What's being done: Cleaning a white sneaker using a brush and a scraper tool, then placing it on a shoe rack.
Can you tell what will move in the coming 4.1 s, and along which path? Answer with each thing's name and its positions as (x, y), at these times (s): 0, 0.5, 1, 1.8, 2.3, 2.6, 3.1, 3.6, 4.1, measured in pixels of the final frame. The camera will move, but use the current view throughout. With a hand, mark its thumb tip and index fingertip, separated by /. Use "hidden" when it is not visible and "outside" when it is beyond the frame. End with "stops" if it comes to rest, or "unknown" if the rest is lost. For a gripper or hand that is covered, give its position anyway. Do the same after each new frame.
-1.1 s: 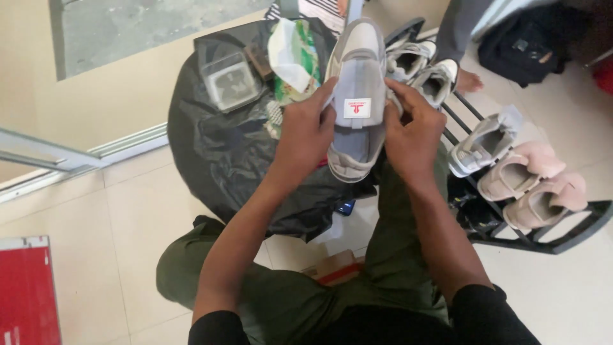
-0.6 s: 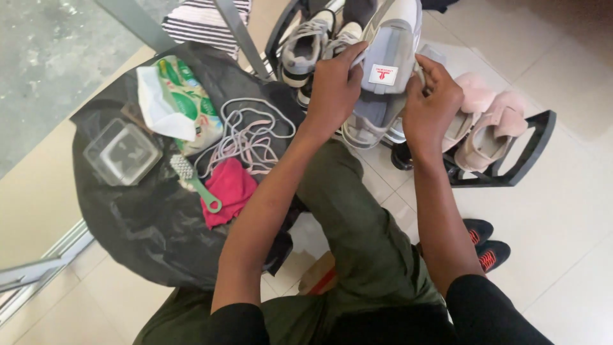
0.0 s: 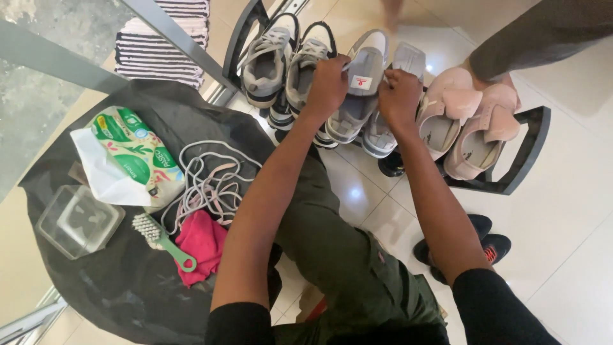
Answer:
gray and white laceless sneaker: (360, 84) (347, 99) (344, 98) (343, 87) stops
gray and white laceless sneaker: (393, 103) (393, 103) (393, 103) (383, 99) (384, 108) (384, 104) (386, 104) (382, 101) (383, 95)
left hand: (341, 71)/(351, 57) (330, 85)/(338, 76) (327, 87)/(330, 86) (398, 121)/(399, 122) (380, 105)/(383, 63) (372, 107)/(383, 51) (367, 100)/(391, 91) (376, 101)/(382, 82) (382, 97)/(390, 92)
right hand: (384, 81)/(384, 69) (373, 96)/(370, 89) (369, 100)/(367, 91) (452, 157)/(446, 150) (405, 98)/(413, 83) (388, 107)/(414, 65) (412, 107)/(391, 94) (406, 100)/(396, 88) (401, 101)/(387, 95)

